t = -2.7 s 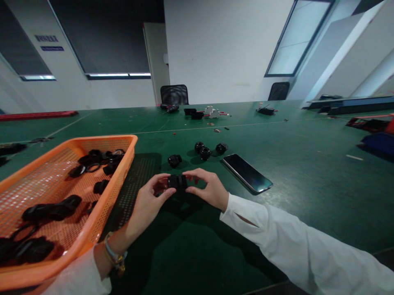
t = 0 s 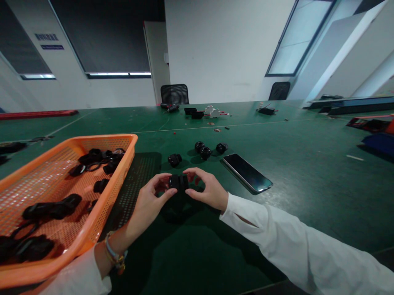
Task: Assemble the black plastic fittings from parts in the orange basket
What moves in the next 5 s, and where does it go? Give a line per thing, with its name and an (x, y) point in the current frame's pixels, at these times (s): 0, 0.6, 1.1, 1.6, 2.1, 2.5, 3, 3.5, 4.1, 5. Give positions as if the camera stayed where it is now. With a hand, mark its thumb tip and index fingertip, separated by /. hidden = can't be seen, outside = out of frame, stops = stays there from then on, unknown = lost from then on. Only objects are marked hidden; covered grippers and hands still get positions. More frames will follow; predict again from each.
left hand: (175, 189)/(172, 177) (178, 193)/(175, 182) (178, 195)/(177, 185) (177, 198)/(178, 184) (178, 190)/(179, 184) (180, 192)/(181, 182) (179, 195)/(179, 179) (179, 185)/(179, 176) (179, 192)/(178, 181) (169, 178)/(179, 188)
right hand: (186, 193)/(182, 175) (183, 193)/(179, 181) (183, 193)/(179, 184) (183, 192)/(179, 188) (183, 196)/(178, 179) stops

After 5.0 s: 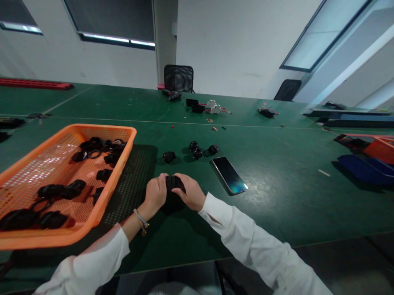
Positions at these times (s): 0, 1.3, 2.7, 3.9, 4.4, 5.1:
right hand: (171, 189)/(171, 178) (170, 190)/(170, 177) (171, 187)/(170, 176) (172, 186)/(170, 179) (172, 183)/(172, 188) (168, 189)/(168, 179)

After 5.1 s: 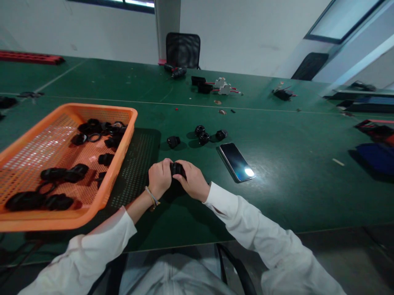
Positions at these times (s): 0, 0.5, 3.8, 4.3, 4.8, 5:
black plastic fitting: (176, 169) (177, 168) (188, 148) stops
black plastic fitting: hidden hidden (89, 119) (178, 169) (168, 160) (174, 161)
left hand: (166, 160)/(173, 167) (168, 160)/(172, 165) (104, 122)/(97, 130) (180, 177)/(178, 176) (169, 166)/(171, 156) (173, 166)/(173, 156)
right hand: (172, 175)/(172, 165) (175, 172)/(174, 164) (193, 155)/(191, 146) (186, 167)/(170, 171) (181, 164)/(185, 152) (181, 169)/(180, 154)

